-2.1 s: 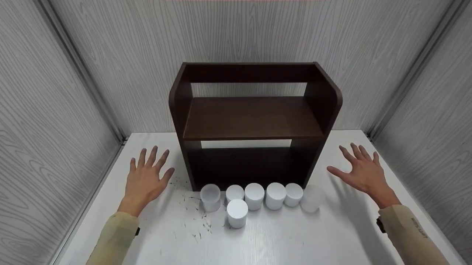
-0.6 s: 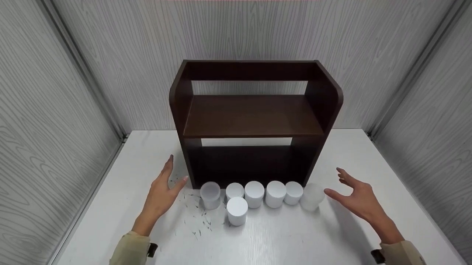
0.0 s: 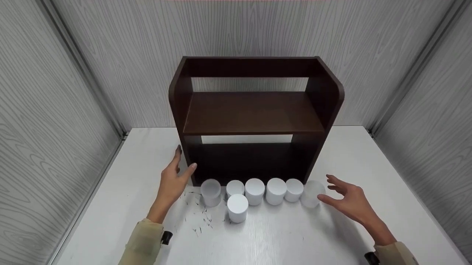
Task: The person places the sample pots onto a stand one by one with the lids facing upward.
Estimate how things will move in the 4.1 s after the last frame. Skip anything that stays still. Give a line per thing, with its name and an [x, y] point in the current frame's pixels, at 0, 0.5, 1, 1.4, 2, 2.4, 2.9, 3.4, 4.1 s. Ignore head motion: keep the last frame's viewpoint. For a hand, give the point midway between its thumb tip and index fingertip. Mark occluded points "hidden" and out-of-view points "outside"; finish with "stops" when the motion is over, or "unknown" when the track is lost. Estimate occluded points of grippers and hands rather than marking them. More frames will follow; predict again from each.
translucent plastic sample pot: [313, 194] [313, 194] [313, 194] [313, 194] [313, 195] [314, 195] [316, 198] [317, 192] [300, 177]
left hand: [184, 152] [188, 144] stops
right hand: [319, 181] [315, 188] [315, 188] [314, 187] [314, 187] [314, 186] [317, 189] [318, 184] [301, 169]

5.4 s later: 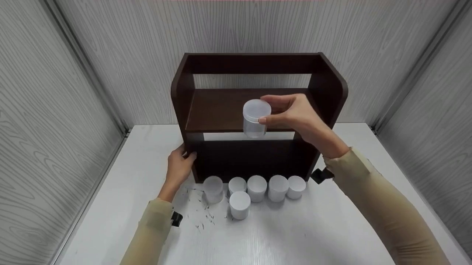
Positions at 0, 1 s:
translucent plastic sample pot: [256, 119] [228, 94]
right hand: [257, 107] [228, 81]

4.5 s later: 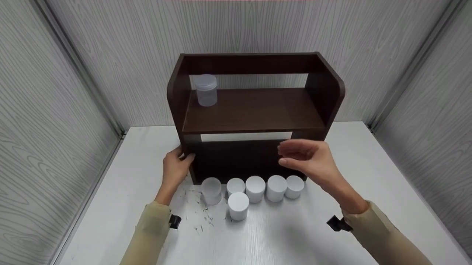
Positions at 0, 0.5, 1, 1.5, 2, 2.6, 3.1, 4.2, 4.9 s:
right hand: [277, 150] [296, 168] [305, 176] [304, 180] [301, 179] [295, 179] stops

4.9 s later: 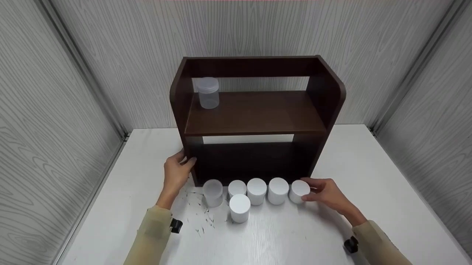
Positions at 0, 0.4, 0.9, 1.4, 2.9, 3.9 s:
small white sample pot: [299, 191] [302, 194] [305, 194] [305, 189] [276, 160] [246, 138]
right hand: [297, 185] [300, 186] [304, 186] [304, 181] [274, 153] [245, 129]

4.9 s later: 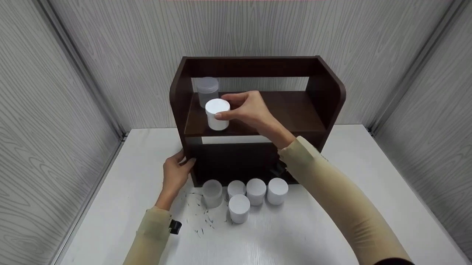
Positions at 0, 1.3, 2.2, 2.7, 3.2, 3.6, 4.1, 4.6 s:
small white sample pot: [218, 114] [206, 109] stops
right hand: [216, 104] [203, 97] [210, 98] [227, 104] [241, 124] [257, 146] [278, 168] [285, 176]

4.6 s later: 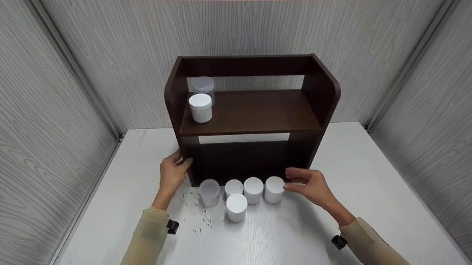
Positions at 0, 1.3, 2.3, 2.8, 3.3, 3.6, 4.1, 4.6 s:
right hand: [282, 175] [275, 181] stops

